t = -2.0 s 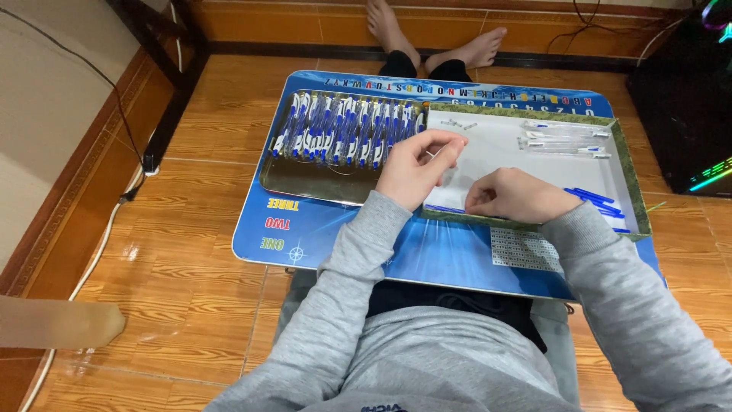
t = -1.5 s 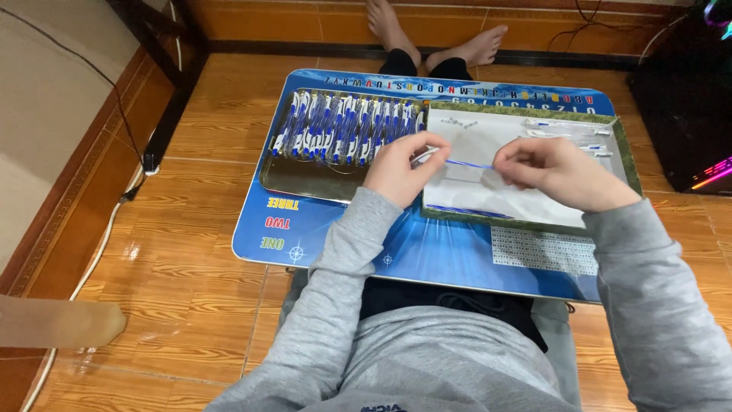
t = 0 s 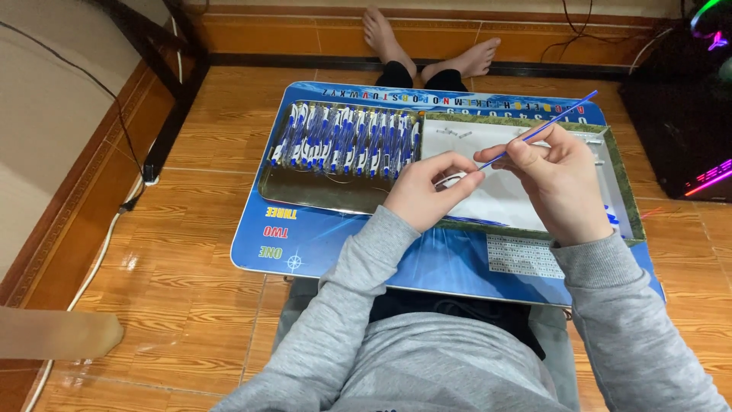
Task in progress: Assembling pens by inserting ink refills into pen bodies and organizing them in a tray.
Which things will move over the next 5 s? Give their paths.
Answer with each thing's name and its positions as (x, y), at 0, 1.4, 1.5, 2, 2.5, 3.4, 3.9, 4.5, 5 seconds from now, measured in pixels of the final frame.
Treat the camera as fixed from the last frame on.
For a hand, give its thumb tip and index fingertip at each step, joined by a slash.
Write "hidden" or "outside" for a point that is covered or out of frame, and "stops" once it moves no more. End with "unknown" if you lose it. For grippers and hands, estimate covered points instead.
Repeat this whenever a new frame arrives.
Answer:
clear pen body with white clip: (452, 180) (456, 179) (454, 178) (452, 175) (440, 168) (459, 180) (459, 180) (461, 180) (469, 169)
thin blue ink refill: (538, 129) (538, 128) (531, 132) (494, 156) hidden hidden hidden hidden hidden
short blue pen plunger: hidden hidden hidden hidden (584, 213) (508, 165) (509, 157) (504, 158) (486, 159)
left hand: (477, 181)/(475, 178) (479, 177)/(479, 167) (479, 176)/(478, 167) (476, 175)/(476, 165) (466, 161)/(472, 159) (484, 182)/(486, 175) (483, 180)/(487, 173) (485, 179)/(486, 174) (488, 172)/(482, 164)
right hand: (514, 146)/(520, 149) (506, 150)/(501, 153) (500, 156)/(496, 156) (505, 161)/(492, 147) (574, 223)/(577, 205) (527, 157)/(531, 143) (523, 154)/(526, 142) (507, 152)/(525, 145) (521, 167)/(496, 155)

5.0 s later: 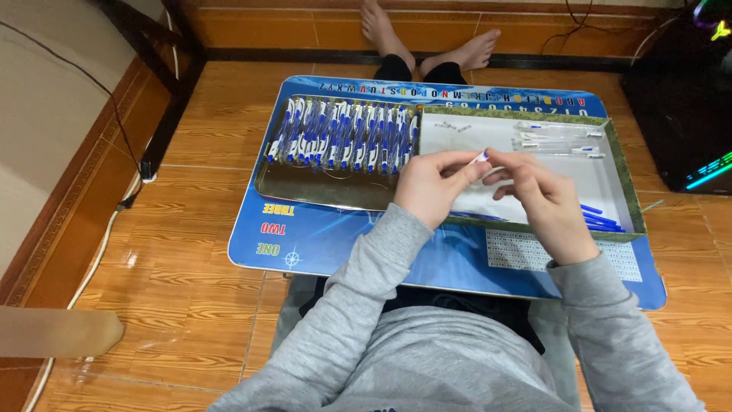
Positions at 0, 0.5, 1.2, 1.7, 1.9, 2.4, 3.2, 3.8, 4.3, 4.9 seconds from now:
clear pen body with white clip: (467, 165) (372, 113) hidden hidden hidden hidden hidden hidden hidden hidden
clear pen body with white clip: hidden hidden hidden (536, 145) (536, 147) (538, 129) (406, 127) (406, 121) (410, 124) (414, 127)
left hand: (485, 168)/(480, 159) (378, 121)/(373, 103) (354, 132)/(352, 121) (360, 122)/(356, 110) (372, 115)/(370, 103) (418, 133)/(422, 123) (409, 119)/(404, 116) (417, 128)/(412, 127) (420, 131)/(417, 131) (425, 133)/(420, 133)
right hand: (519, 162)/(494, 150) (520, 163)/(507, 156) (542, 156)/(546, 136) (543, 156)/(546, 151) (543, 156)/(546, 153) (536, 141)/(542, 131) (432, 159)/(428, 136) (434, 143)/(436, 128) (448, 129)/(446, 126) (437, 123)/(439, 125)

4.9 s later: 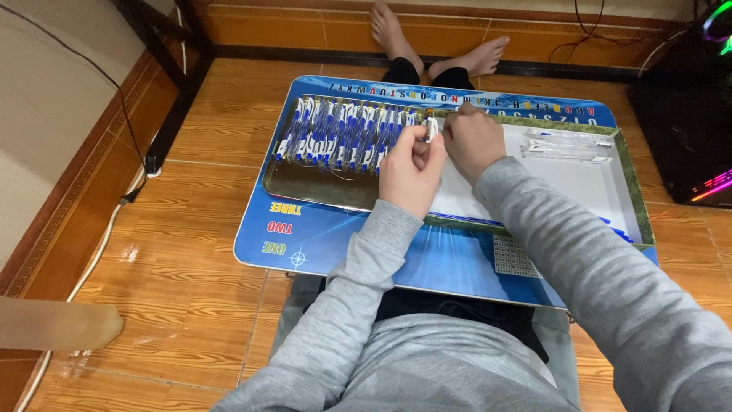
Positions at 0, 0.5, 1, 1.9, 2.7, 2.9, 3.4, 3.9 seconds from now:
clear pen body with white clip: (429, 133) (452, 160) (453, 161) (444, 162) stops
thin blue ink refill: hidden hidden hidden hidden hidden hidden (461, 222) (504, 189)
left hand: (440, 140)/(435, 139) (466, 161)/(468, 151) (473, 158)/(473, 152) (472, 155)/(471, 149) (470, 157)/(469, 150) (464, 157)/(464, 151) (469, 158)/(469, 151) (464, 160)/(465, 158)
right hand: (448, 129)/(450, 131) (490, 149)/(488, 137) (490, 158)/(484, 147) unknown

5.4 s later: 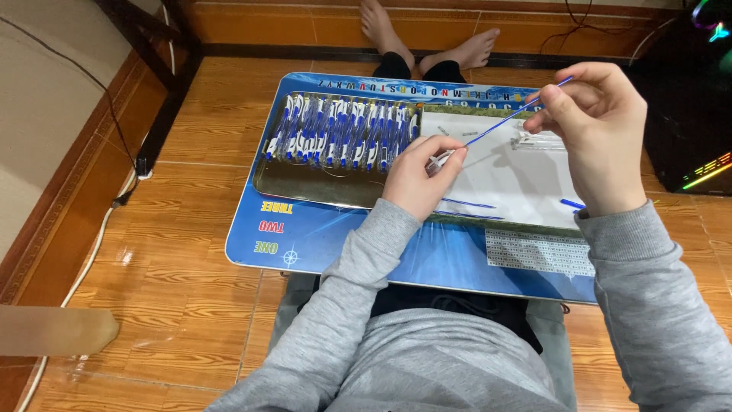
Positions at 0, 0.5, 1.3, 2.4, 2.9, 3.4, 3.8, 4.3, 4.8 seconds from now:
clear pen body with white clip: (439, 161) (439, 157) (431, 152) (457, 169) (454, 167) (453, 170) (451, 171) (453, 160) (404, 132)
thin blue ink refill: (518, 112) (487, 129) hidden hidden hidden hidden hidden hidden hidden
short blue pen plunger: (578, 206) (578, 206) (574, 214) (511, 143) (503, 143) (495, 151) (490, 153) hidden hidden
left hand: (461, 157)/(462, 152) (460, 155)/(457, 133) (450, 150)/(449, 138) (480, 163)/(480, 155) (473, 165)/(474, 155) (473, 167)/(470, 159) (473, 170)/(469, 161) (476, 163)/(473, 153) (410, 132)/(414, 113)
right hand: (548, 94)/(565, 75) (535, 123)/(553, 68) (581, 218)/(584, 216) (495, 153)/(495, 146) (485, 152)/(484, 148) (497, 147)/(489, 145) (497, 151)/(494, 142) (504, 155)/(483, 155) (510, 170)/(500, 162)

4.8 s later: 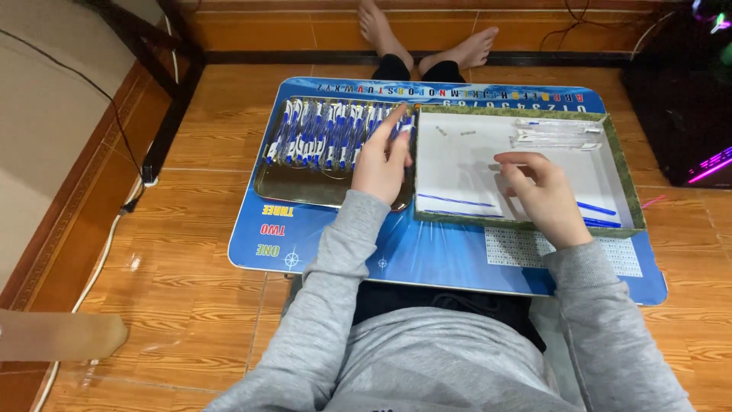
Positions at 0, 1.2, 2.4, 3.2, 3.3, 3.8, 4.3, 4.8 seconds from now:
clear pen body with white clip and blue label: hidden hidden hidden (535, 140) (537, 140) (535, 143) (536, 139) (413, 109)
left hand: (405, 132)/(409, 114) (347, 127)/(347, 125) (355, 121)/(349, 105) (396, 143)/(397, 130) (396, 143)/(398, 131) (399, 148)/(403, 140) (407, 153)/(415, 145) (420, 140)/(417, 121)
right hand: (506, 167)/(497, 159) (515, 174)/(497, 165) (540, 153)/(539, 130) (540, 142)/(545, 140) (538, 147)/(541, 133) (542, 152)/(540, 140) (540, 153)/(540, 137) (443, 117)/(437, 110)

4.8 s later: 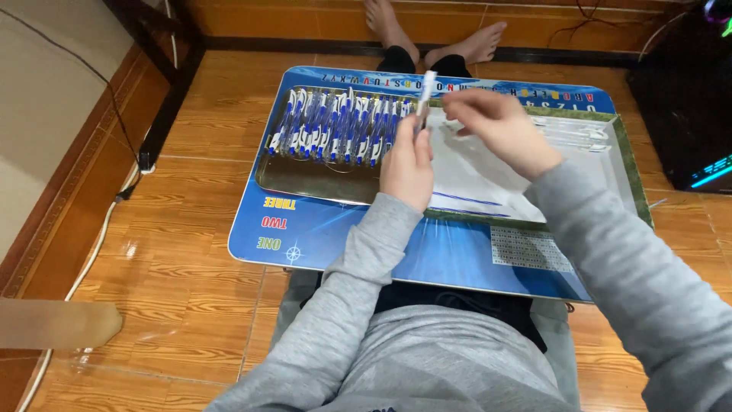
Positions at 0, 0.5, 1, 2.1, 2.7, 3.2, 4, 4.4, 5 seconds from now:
clear pen body with white clip and blue label: (424, 101) (437, 113) (439, 111) (437, 128) (435, 133) (442, 150) (444, 146) (450, 148) (436, 141)
small metal spring: hidden hidden hidden hidden (480, 97) (468, 127) (468, 130) (472, 134) hidden
left hand: (430, 134)/(427, 114) (438, 132)/(446, 129) (437, 135)/(447, 129) (437, 143)/(441, 126) (435, 152)/(437, 131) (449, 153)/(456, 134) (451, 150)/(460, 126) (457, 151)/(468, 131) (443, 146)/(452, 124)
right hand: (455, 111)/(448, 103) (437, 138)/(440, 133) (466, 141)/(468, 141) (498, 141)/(501, 141) (483, 105)/(479, 100) (481, 114)/(474, 112) (475, 124)/(473, 122) (477, 135)/(473, 128) (481, 212)/(481, 207)

